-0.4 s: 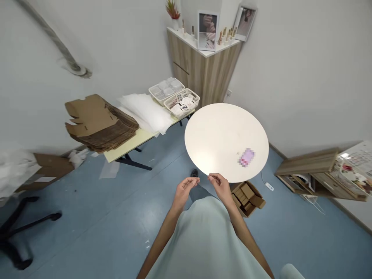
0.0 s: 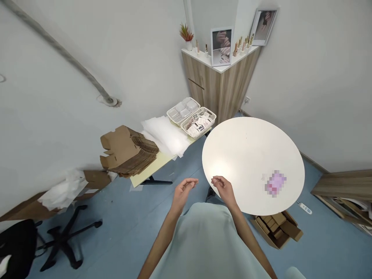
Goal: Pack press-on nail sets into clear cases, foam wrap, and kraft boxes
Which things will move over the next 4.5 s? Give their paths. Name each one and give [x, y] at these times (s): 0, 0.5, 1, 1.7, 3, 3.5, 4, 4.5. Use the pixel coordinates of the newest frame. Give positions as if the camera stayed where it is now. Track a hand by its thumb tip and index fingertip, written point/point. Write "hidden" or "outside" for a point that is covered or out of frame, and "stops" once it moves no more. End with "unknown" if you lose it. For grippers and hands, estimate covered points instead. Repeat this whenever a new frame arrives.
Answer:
press-on nail card: hidden hidden hidden hidden [223, 146] [220, 144] [216, 144] [214, 145]
left hand: [194, 181]/[197, 183] [185, 146]/[188, 150] [191, 130]/[192, 126] [189, 125]/[190, 127] [218, 141]/[224, 150] [217, 149]/[217, 144] [211, 142]/[211, 143] [210, 142]/[218, 147]
right hand: [214, 179]/[212, 179] [212, 162]/[212, 163] [203, 148]/[205, 151] [206, 144]/[207, 146] [230, 145]/[228, 149] [223, 144]/[223, 148] [223, 145]/[222, 149] [221, 143]/[218, 148]

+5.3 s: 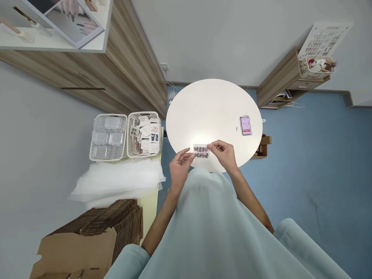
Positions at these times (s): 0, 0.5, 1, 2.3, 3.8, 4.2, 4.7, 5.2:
press-on nail card: [201, 151] [202, 154] [211, 150] [204, 151] [187, 151] stops
clear plastic hinged case: hidden hidden hidden hidden [37, 150] [37, 150] [66, 141] [67, 145]
left hand: [195, 154]/[190, 149] [192, 147]/[202, 158] [218, 152]/[212, 146] [203, 152]/[198, 150] [124, 158]/[125, 154] [106, 147]/[98, 141] [121, 143]/[110, 135] [138, 148]/[129, 135]
right hand: [207, 144]/[209, 150] [213, 152]/[213, 157] [227, 156]/[226, 157] [209, 158]/[212, 134] [177, 155]/[175, 140] [164, 155]/[160, 138] [161, 158]/[159, 140] [151, 156]/[157, 136]

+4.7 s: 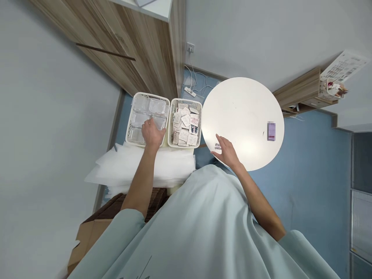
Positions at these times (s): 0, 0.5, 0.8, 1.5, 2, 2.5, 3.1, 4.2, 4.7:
press-on nail card: [218, 146] [218, 146] [218, 146] [218, 146] [218, 146] [218, 146] [218, 146] [218, 145] [226, 146]
clear plastic hinged case: [157, 123] [221, 137] [285, 149] [323, 151] [354, 153] [357, 152] [330, 155] [256, 154] [270, 154]
left hand: [165, 128]/[153, 118] [200, 139]/[188, 123] [236, 153]/[224, 136] [262, 161]/[251, 144] [272, 160]/[258, 142] [266, 156]/[249, 137] [251, 155]/[240, 143] [214, 160]/[205, 155] [221, 156]/[214, 151]
right hand: [212, 151]/[215, 134] [219, 150]/[221, 131] [239, 151]/[232, 135] [268, 158]/[256, 143] [278, 158]/[266, 140] [279, 156]/[272, 135] [274, 145]/[264, 139] [219, 147]/[219, 142] [229, 144]/[228, 143]

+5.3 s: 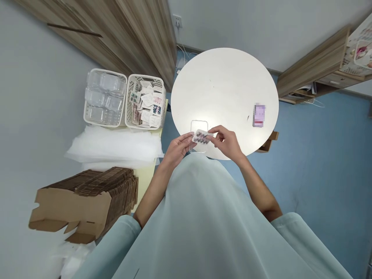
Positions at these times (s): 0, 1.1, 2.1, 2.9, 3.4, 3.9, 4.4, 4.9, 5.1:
press-on nail card: [202, 137] [201, 153] [199, 150] [199, 142] [190, 134] stops
clear plastic hinged case: [199, 137] [202, 145] [199, 150] [200, 142] [190, 134] stops
left hand: [193, 137]/[194, 134] [195, 147]/[197, 141] [192, 148]/[194, 140] [192, 149]/[189, 141] [185, 138]/[184, 136] [185, 136]/[184, 134] [181, 142]/[181, 138] [132, 154]/[128, 148] [131, 153]/[126, 147]
right hand: [207, 136]/[209, 134] [211, 127]/[211, 131] [204, 165]/[210, 158] [204, 152]/[206, 155] [191, 139]/[196, 143] [192, 137]/[192, 140] [192, 139]/[192, 140] [167, 142]/[168, 142] [156, 146]/[157, 146]

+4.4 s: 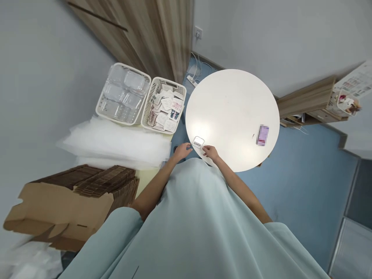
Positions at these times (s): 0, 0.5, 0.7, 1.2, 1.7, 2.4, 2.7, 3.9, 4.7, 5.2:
press-on nail card: [198, 143] [198, 141] [198, 141] [198, 141] [198, 141] [198, 141] [198, 141] [198, 141] [201, 142] [217, 147]
clear plastic hinged case: [198, 142] [198, 141] [198, 141] [198, 141] [198, 141] [198, 141] [198, 141] [198, 141] [201, 142] [217, 147]
white foam wrap sheet: hidden [113, 143] [113, 143] [114, 145] [168, 141] [230, 135] [230, 135] [219, 131] [223, 135] [227, 135]
left hand: [191, 149]/[191, 145] [142, 155]/[139, 148] [141, 154]/[136, 146] [139, 157]/[142, 154] [176, 158]/[179, 154] [229, 149]/[227, 143] [231, 147]/[228, 141] [208, 130]/[204, 125] [199, 147]/[202, 138] [215, 152]/[219, 144]
right hand: [202, 148]/[202, 149] [181, 149]/[181, 148] [170, 151]/[170, 151] [163, 154]/[162, 152] [178, 150]/[178, 148] [235, 147]/[234, 147] [233, 145]/[233, 145] [231, 137]/[232, 139] [234, 139]/[235, 138] [235, 147]/[236, 146]

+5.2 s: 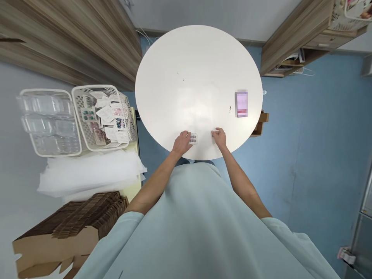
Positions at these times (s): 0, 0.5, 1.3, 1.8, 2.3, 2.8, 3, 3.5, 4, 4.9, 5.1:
clear plastic hinged case: [192, 139] [190, 139] [184, 142] [188, 141] [187, 142] [189, 145] [190, 145] [189, 146] [186, 139] [188, 133] [188, 136]
white foam wrap sheet: [199, 120] [199, 124] [187, 121] [186, 121] [185, 121] [189, 122] [186, 123] [185, 124] [185, 120] stops
left hand: [191, 145]/[193, 134] [189, 145]/[190, 135] [185, 137]/[183, 139] [182, 138]/[182, 139] [180, 138]/[180, 136] [187, 151]/[191, 139] [185, 151]/[191, 141] [184, 153]/[189, 144] [184, 141]/[183, 140] [184, 133]/[189, 129] [186, 139]/[188, 132]
right hand: [212, 131]/[215, 129] [211, 140]/[210, 141] [184, 142]/[184, 145] [193, 142]/[194, 141] [191, 140]/[193, 141] [191, 140]/[193, 145] [194, 142]/[195, 142] [198, 150]/[190, 143] [192, 140]/[192, 137] [192, 136]/[187, 133] [193, 142]/[189, 137]

